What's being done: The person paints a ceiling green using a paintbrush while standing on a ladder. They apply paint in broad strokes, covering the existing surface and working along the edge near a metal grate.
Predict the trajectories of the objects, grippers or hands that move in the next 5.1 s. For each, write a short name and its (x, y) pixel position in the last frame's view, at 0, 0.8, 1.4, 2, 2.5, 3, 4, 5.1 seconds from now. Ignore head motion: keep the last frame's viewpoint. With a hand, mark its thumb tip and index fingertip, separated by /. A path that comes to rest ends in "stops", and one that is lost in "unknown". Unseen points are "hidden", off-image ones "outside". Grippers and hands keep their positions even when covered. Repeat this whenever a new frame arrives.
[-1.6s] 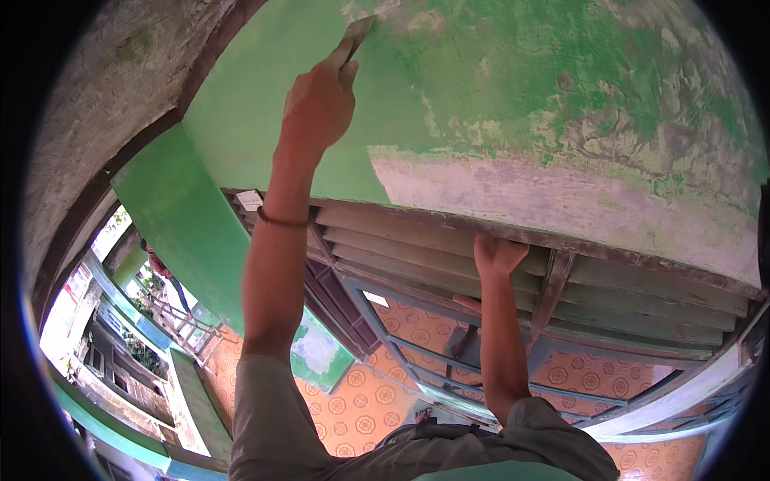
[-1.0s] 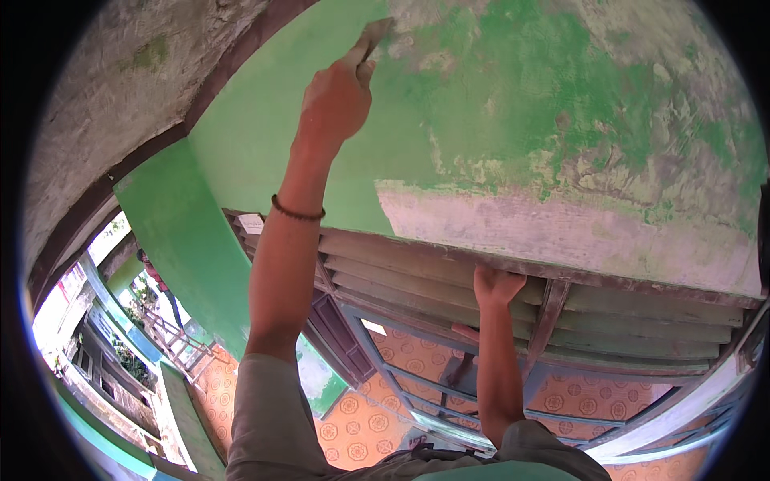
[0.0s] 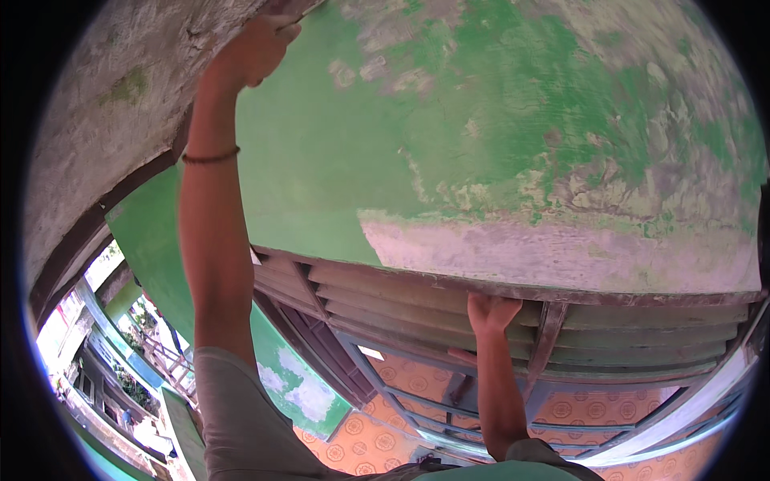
metal paint scraper: (295, 16) outside outside outside hidden hidden outside outside
left hand: (288, 36)/(291, 28) (288, 8)/(291, 1) (299, 4)/outside outside outside outside/(290, 2) outside/(322, 1) outside

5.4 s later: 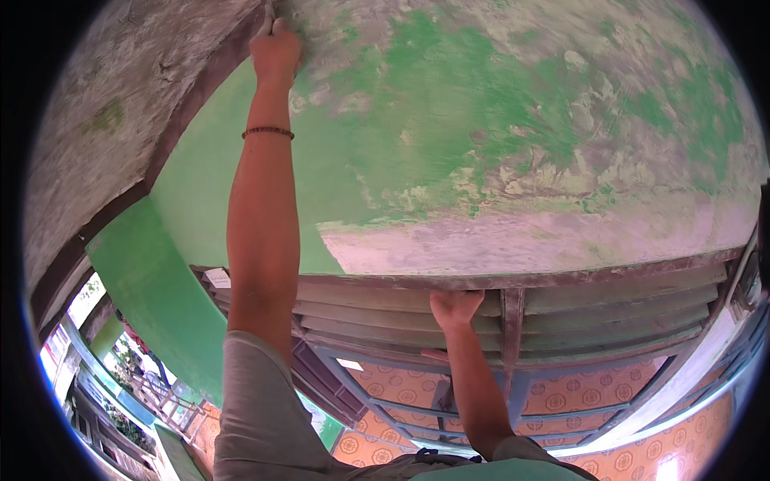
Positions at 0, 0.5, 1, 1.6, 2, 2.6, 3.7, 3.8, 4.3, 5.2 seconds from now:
metal paint scraper: (272, 14) (264, 23) (266, 19) (266, 55) hidden hidden (246, 57) (246, 55) (248, 46) (245, 43)
left hand: (284, 18)/(280, 15) (268, 31)/(255, 16) (272, 26)/(260, 17) (266, 69)/(265, 58) (268, 70)/(263, 68) (294, 79)/(289, 69) (239, 53)/(239, 26) (242, 48)/(242, 25) (263, 26)/(267, 2) (245, 51)/(246, 50)

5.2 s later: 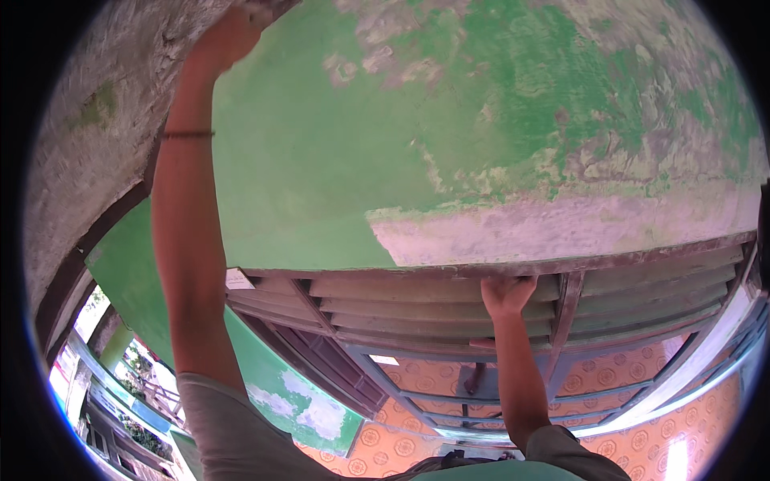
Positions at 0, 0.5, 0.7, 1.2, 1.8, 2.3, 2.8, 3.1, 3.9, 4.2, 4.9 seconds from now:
metal paint scraper: (268, 8) (282, 4) outside outside outside (286, 1) outside (285, 4) (287, 18) (288, 17) outside
left hand: (269, 15)/(267, 18) (283, 10)/(282, 6) (280, 8)/(275, 6) (285, 7)/(283, 5) (291, 1)/outside (289, 15)/(281, 15) (288, 12)/(281, 11) (291, 3)/(282, 7) (286, 20)/(278, 16) (287, 21)/(284, 15) (280, 7)/(272, 5)

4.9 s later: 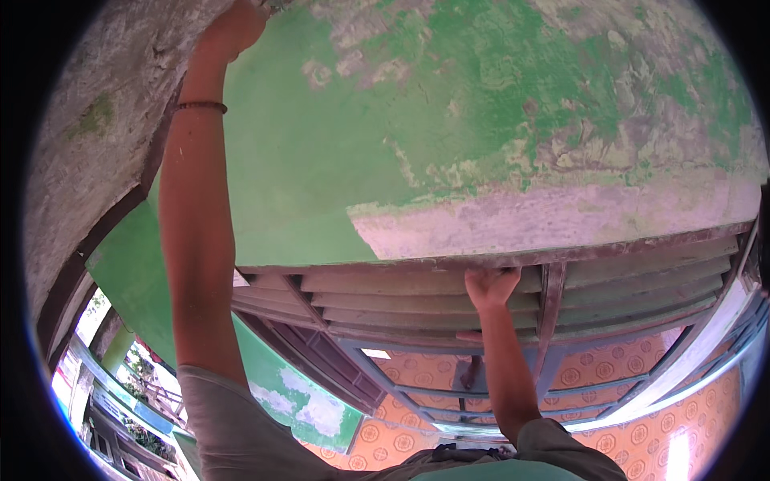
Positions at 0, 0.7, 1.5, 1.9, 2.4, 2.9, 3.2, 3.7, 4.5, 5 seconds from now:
metal paint scraper: (269, 6) (272, 4) (270, 2) (254, 16) (251, 20) (252, 10) (259, 6) (264, 1) outside (272, 3)
left hand: (267, 13)/(260, 11) (269, 15)/(267, 14) (262, 15)/(259, 17) (252, 19)/(248, 18) (254, 25)/(249, 19) (242, 32)/(238, 28) (255, 21)/(250, 17) (263, 18)/(258, 16) (270, 13)/(264, 13) (269, 18)/(265, 18)

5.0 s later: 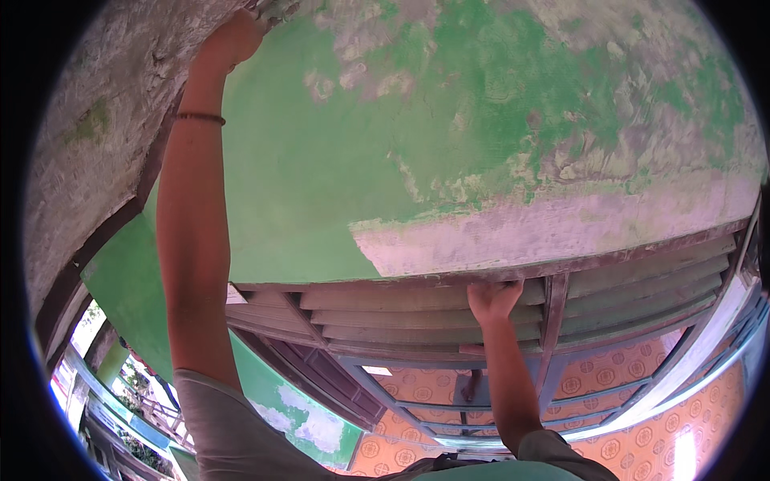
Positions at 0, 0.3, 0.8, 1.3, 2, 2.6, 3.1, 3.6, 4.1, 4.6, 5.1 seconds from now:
metal paint scraper: (267, 14) (267, 15) (258, 23) (228, 31) (253, 30) (235, 48) (255, 48) (264, 40) (256, 33) (250, 35) (268, 28)
left hand: (264, 30)/(259, 30) (261, 32)/(257, 32) (262, 40)/(258, 41) (226, 45)/(223, 51) (253, 40)/(252, 16) (234, 58)/(233, 45) (254, 60)/(251, 51) (257, 60)/(258, 45) (252, 47)/(257, 24) (250, 49)/(245, 25) (260, 39)/(244, 13)

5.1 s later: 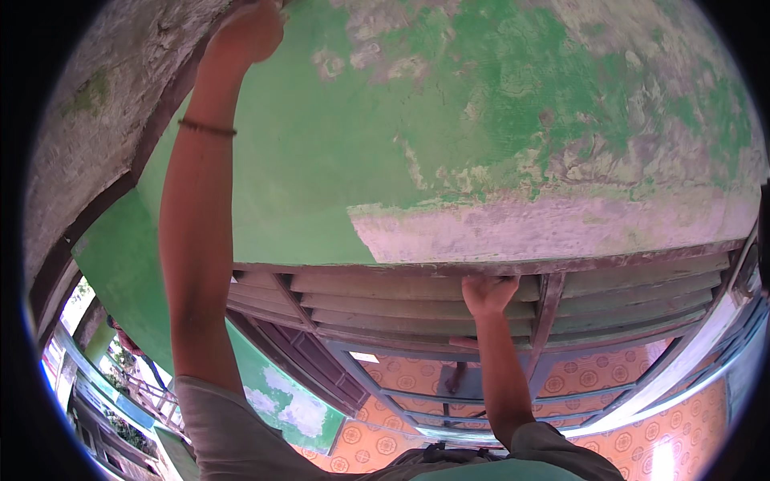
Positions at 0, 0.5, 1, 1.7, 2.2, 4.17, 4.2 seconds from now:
metal paint scraper: (280, 4) (282, 6) (333, 160) (308, 206) (295, 234) (258, 19) (255, 12)
left hand: (272, 15)/outside (274, 13)/outside (341, 187)/(325, 140) (398, 390)/(384, 376) (310, 264)/(297, 241) (237, 34)/(237, 25) (236, 30)/(236, 24)

